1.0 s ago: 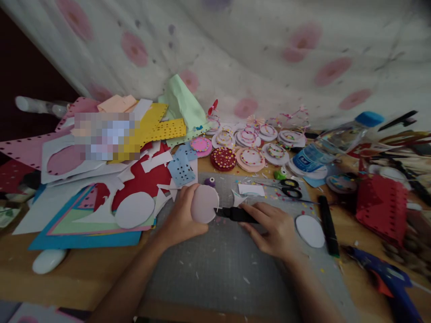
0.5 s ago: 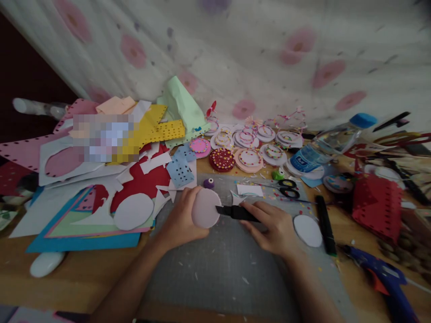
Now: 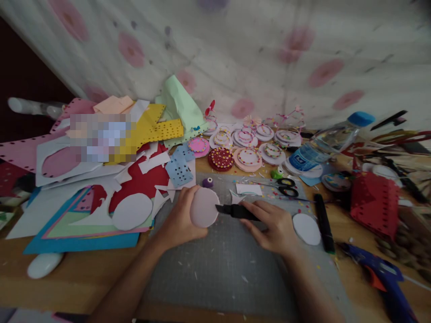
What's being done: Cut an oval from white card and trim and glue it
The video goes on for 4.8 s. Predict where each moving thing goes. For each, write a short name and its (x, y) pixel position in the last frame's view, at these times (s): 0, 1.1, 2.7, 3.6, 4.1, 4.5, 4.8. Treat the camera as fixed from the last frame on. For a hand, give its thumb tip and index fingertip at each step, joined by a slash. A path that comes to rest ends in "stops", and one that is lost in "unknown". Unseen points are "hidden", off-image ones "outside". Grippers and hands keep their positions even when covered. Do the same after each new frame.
black utility knife: (239, 212) (237, 215) (244, 202) (233, 212) (227, 214) stops
right hand: (244, 218)/(241, 204) (241, 222)/(238, 209) (243, 207)/(236, 200) (231, 220)/(230, 207) (229, 221)/(226, 208) (227, 223)/(224, 209) (229, 223)/(227, 207)

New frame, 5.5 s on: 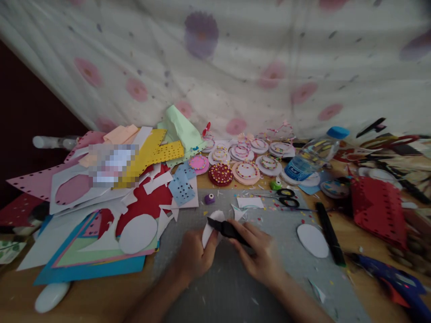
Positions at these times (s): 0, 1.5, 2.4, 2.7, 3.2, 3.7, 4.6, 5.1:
white card oval: (213, 227) hidden (221, 269) (220, 275) (220, 276) (218, 278) (215, 275) (213, 273)
black utility knife: (229, 231) (236, 279) (239, 276) (264, 247) (257, 252) (252, 254) (254, 262) (246, 258)
right hand: (233, 238)/(228, 219) (242, 296)/(237, 273) (244, 296)/(240, 275) (262, 259)/(262, 244) (259, 267)/(257, 251) (256, 269)/(255, 251) (249, 272)/(242, 264) (245, 271)/(239, 252)

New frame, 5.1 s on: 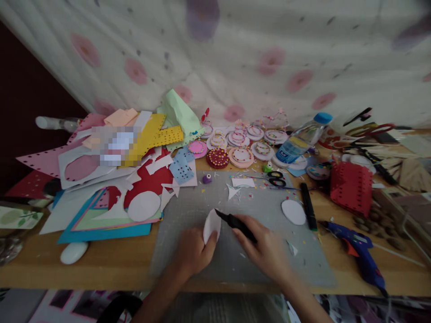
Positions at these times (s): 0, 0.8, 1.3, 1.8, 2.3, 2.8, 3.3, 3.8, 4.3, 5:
white card oval: (209, 232) (206, 230) (208, 209) (209, 213) (222, 222) hidden hidden hidden hidden (230, 233)
white card oval: (144, 206) (144, 206) (144, 206) (148, 205) (154, 209) (225, 229) (226, 229) (226, 230) (228, 234) (230, 229)
black utility knife: (236, 224) (267, 212) (275, 221) (278, 210) stops
pointed white card scrap: (173, 188) (173, 188) (173, 188) (173, 188) (177, 201) (191, 202) stops
right hand: (234, 230)/(231, 218) (263, 212)/(260, 206) (274, 227)/(274, 201) (243, 222)/(243, 202) (221, 237)/(225, 203) (260, 240)/(256, 220) (257, 246)/(246, 225) (247, 236)/(240, 223) (233, 228)/(236, 225) (235, 234)/(230, 228)

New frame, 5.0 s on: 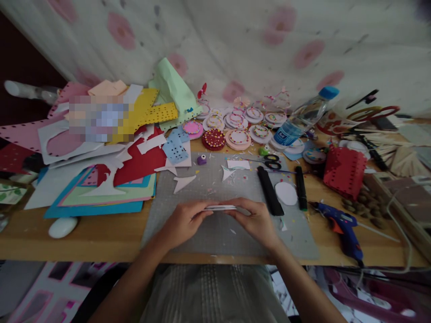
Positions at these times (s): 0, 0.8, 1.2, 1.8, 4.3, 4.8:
white card oval: (221, 209) hidden hidden hidden hidden (227, 201)
white card oval: (221, 206) (221, 213) (220, 203) (212, 222) (231, 204) (212, 203)
blue hot glue gun: (342, 222) (342, 222) (342, 222) (342, 222) (381, 231) (352, 209)
left hand: (211, 212)/(220, 204) (214, 215)/(215, 202) (212, 205)/(212, 200) (199, 233)/(218, 195) (234, 221)/(236, 190) (216, 214)/(217, 187)
right hand: (226, 210)/(221, 205) (230, 211)/(224, 207) (228, 205)/(226, 201) (223, 217)/(213, 216) (349, 237)/(363, 246) (322, 217)/(332, 223)

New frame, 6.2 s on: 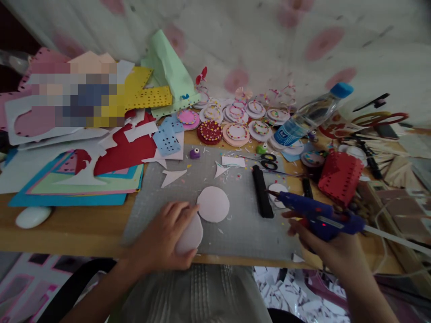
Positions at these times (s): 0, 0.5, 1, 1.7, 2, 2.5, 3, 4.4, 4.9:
white card oval: (190, 233) (209, 238) stops
blue hot glue gun: (321, 217) (262, 207) (248, 204) (247, 204) (246, 204) (248, 203) (249, 202) (246, 202) (245, 205)
left hand: (188, 246)/(201, 207) (208, 257)/(216, 219) (213, 251)/(214, 215) (212, 246)/(213, 214) (211, 243)/(212, 215) stops
right hand: (289, 219)/(289, 215) (243, 212)/(248, 214) (235, 210)/(240, 212) (236, 211)/(239, 213) (236, 211)/(238, 211) (238, 209)/(239, 209) (240, 209)/(243, 212) (239, 209)/(242, 216) (240, 213)/(246, 221)

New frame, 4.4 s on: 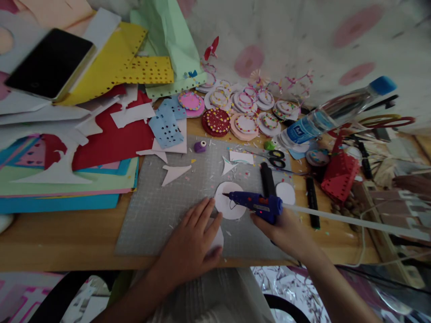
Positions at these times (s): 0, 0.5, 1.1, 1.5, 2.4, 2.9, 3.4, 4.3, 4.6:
blue hot glue gun: (259, 205) (258, 208) (262, 204) (262, 203) (262, 212) (263, 209) (264, 209) (267, 209) (269, 211)
right hand: (254, 213)/(254, 218) (254, 217)/(259, 224) (259, 214)/(264, 219) (259, 214)/(262, 219) (262, 224)/(269, 232) (262, 221)/(267, 229) unknown

